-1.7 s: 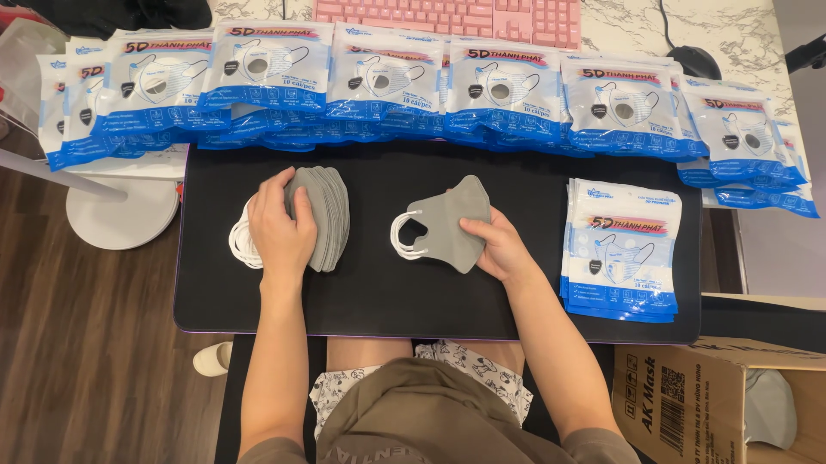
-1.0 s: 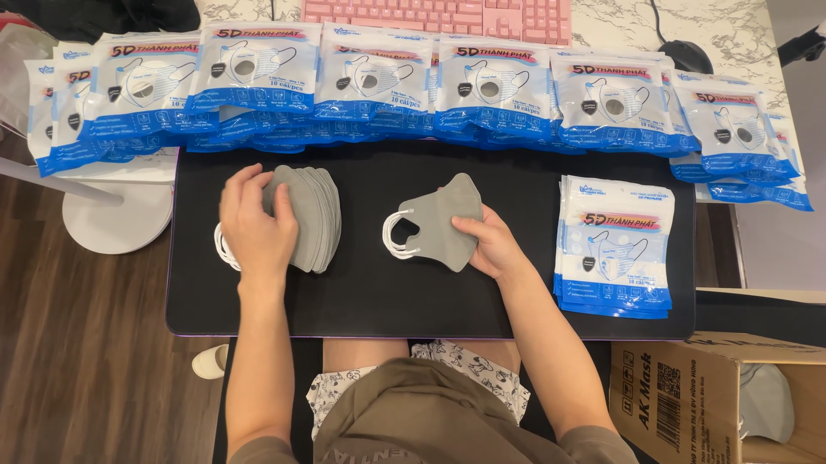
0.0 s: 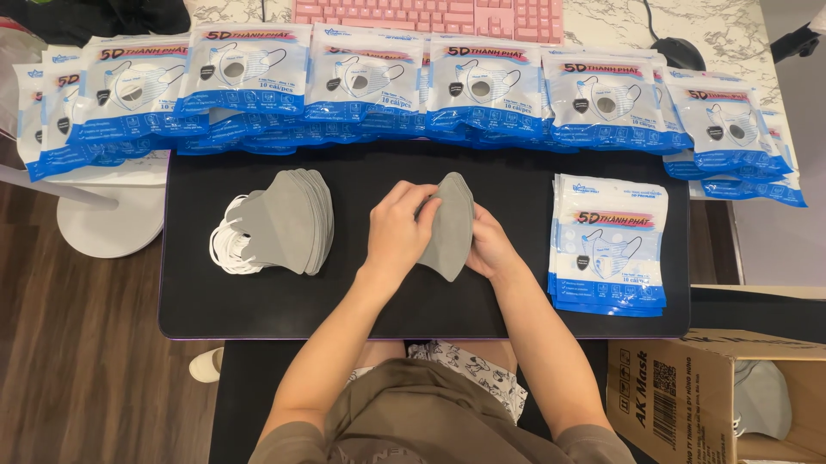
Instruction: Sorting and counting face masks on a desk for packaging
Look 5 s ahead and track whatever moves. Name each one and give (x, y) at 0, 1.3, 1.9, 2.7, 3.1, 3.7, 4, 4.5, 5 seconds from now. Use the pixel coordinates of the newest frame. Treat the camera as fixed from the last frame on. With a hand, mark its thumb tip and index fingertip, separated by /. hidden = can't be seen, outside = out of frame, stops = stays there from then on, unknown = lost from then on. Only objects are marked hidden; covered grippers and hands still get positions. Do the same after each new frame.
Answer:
grey face mask: (280, 224) (280, 224) (280, 224) (280, 224) (280, 224) (284, 221) (286, 220) (310, 228) (441, 227)
left hand: (435, 197)/(436, 191) (435, 200)/(433, 184) (337, 206)/(340, 196) (279, 195)/(273, 181) (279, 196)/(273, 183) (279, 196)/(269, 185) (279, 194)/(265, 185) (294, 218)/(282, 198) (431, 199)/(431, 187)

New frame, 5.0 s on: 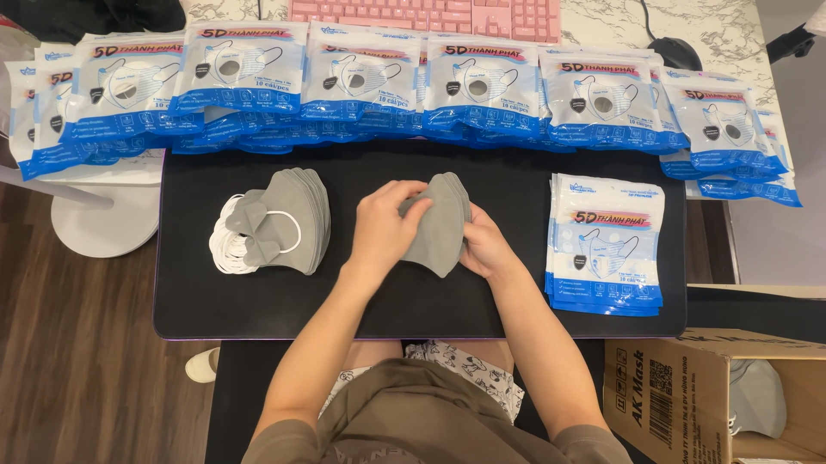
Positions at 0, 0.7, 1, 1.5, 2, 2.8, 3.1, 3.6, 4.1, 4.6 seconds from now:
grey face mask: (283, 223) (283, 223) (283, 223) (283, 223) (283, 223) (283, 223) (283, 223) (289, 221) (277, 224) (339, 251)
left hand: (427, 199)/(427, 186) (436, 196)/(432, 187) (436, 196)/(432, 187) (406, 214)/(406, 200) (297, 193)/(290, 184) (280, 191)/(271, 177) (281, 192)/(270, 180) (282, 192)/(269, 186) (236, 229)/(229, 231) (319, 236)/(313, 230)

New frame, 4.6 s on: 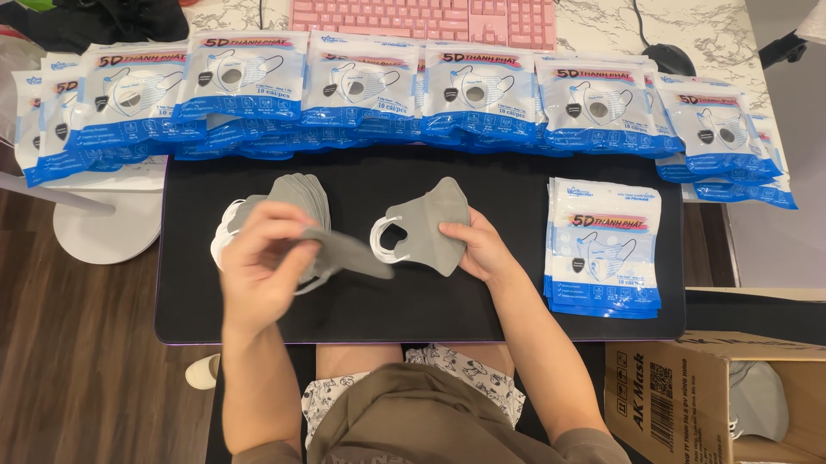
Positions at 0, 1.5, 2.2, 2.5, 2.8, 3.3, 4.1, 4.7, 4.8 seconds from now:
bunch of grey face masks: (426, 227) (437, 230) (444, 229) (425, 230) (426, 229) (427, 229) (428, 228) (399, 213) (408, 213)
grey face mask: (338, 253) (440, 229) (446, 228) (430, 230) (430, 229) (431, 229) (431, 229) hidden hidden
blue and white mask pouch: (603, 246) (603, 246) (603, 246) (603, 246) (603, 246) (612, 245) (610, 246) (490, 259) (421, 249)
left hand: (319, 240)/(313, 234) (425, 207)/(431, 192) (435, 210)/(439, 201) (554, 260)/(547, 240) (586, 252)/(546, 196) (564, 245)/(554, 195) (566, 247)/(549, 205) (472, 219)/(494, 201) (419, 205)/(439, 192)

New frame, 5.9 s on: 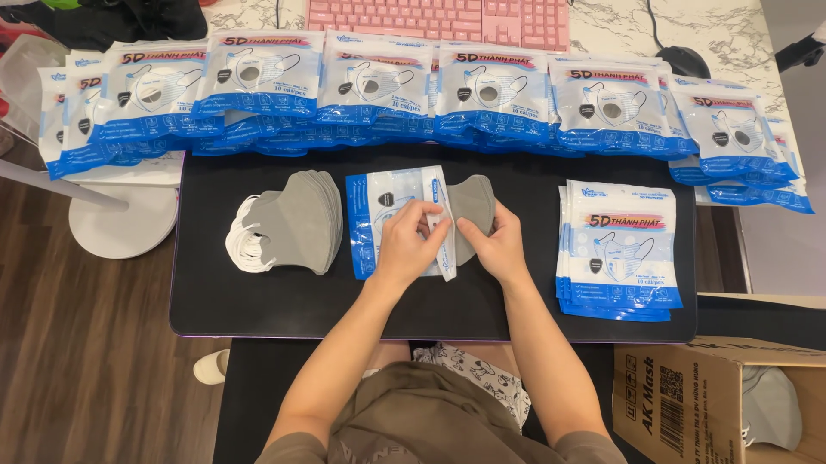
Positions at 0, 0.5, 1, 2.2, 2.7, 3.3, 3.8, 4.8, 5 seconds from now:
bunch of grey face masks: (469, 217) (479, 275) (458, 223) (478, 232) (481, 231) (474, 238) (475, 244) (472, 252) (473, 252)
blue and white mask pouch: (400, 223) (396, 211) (397, 219) (409, 210) (412, 213) (407, 211) (415, 215) (418, 229) (422, 224)
left hand: (445, 220)/(440, 213) (431, 218)/(442, 216) (452, 228)/(449, 217) (454, 230)/(462, 209) (458, 231)/(468, 212) (456, 232)/(467, 212) (465, 244)/(480, 231) (470, 252)/(475, 240) (470, 252)/(476, 242)
right hand: (459, 216)/(462, 210) (499, 257)/(490, 234) (454, 217)/(467, 212) (456, 228)/(478, 220) (463, 219)/(483, 216) (458, 224)/(479, 231) (446, 223)/(469, 227) (443, 231)/(458, 239) (453, 228)/(462, 242)

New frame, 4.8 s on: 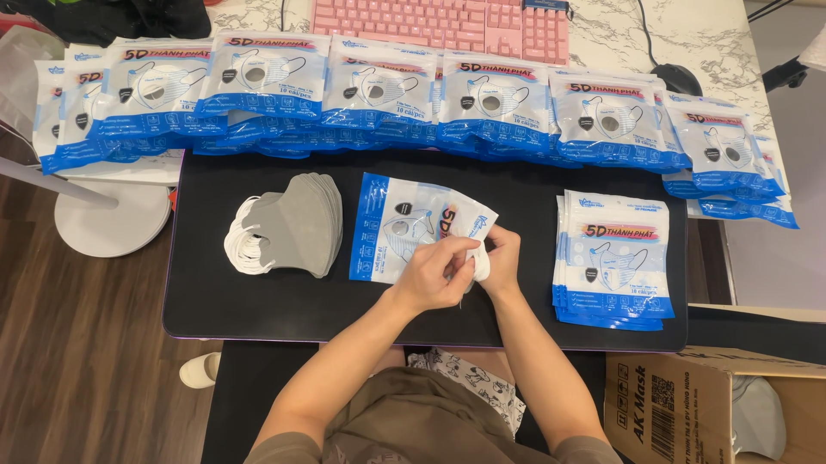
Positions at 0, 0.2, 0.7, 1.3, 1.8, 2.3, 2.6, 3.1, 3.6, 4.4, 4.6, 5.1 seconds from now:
blue and white mask pouch: (422, 233) (426, 229) (428, 216) (435, 215) (426, 228) (431, 220) (435, 222) (434, 223) (470, 223) (455, 232) (456, 244) (450, 246)
left hand: (473, 258)/(478, 246) (473, 258)/(479, 248) (471, 254)/(477, 246) (477, 262)/(486, 256) (467, 260)/(477, 253) (470, 264)/(479, 260) (477, 268)/(488, 266) (477, 270)/(490, 268) (505, 306)/(496, 256) (438, 225)/(432, 210) (446, 232)/(439, 225) (415, 204)/(417, 208)
right hand: (446, 236)/(460, 245) (455, 234)/(464, 248) (457, 232)/(467, 252) (455, 230)/(468, 245) (441, 252)/(448, 253) (459, 245)/(464, 235) (474, 238)/(478, 226) (499, 236)/(500, 217) (519, 230)/(519, 202) (534, 221)/(516, 198) (513, 214)/(502, 212) (511, 213)/(505, 205)

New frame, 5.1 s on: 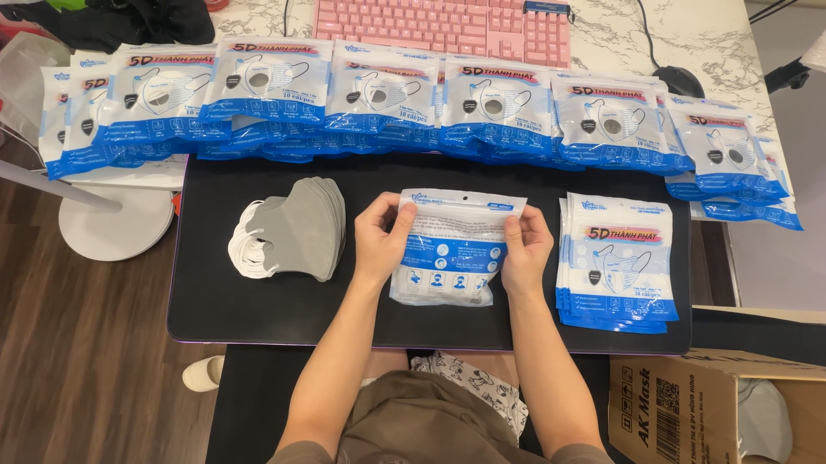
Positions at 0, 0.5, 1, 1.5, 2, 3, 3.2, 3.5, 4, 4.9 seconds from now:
left hand: (418, 204)/(420, 208) (406, 201)/(407, 202) (405, 204)/(408, 209) (407, 204)/(410, 212) (416, 209)/(417, 206) (421, 212)/(423, 213) (423, 212)/(424, 216) (422, 213)/(424, 217) (429, 218)/(429, 219) (418, 219)/(436, 226)
right hand: (513, 213)/(507, 205) (513, 214)/(512, 208) (512, 214)/(507, 216) (512, 214)/(505, 218) (503, 215)/(499, 218) (495, 221)/(492, 222) (494, 222)/(492, 223) (488, 228)/(489, 224) (485, 231)/(486, 226) (484, 222)/(476, 222)

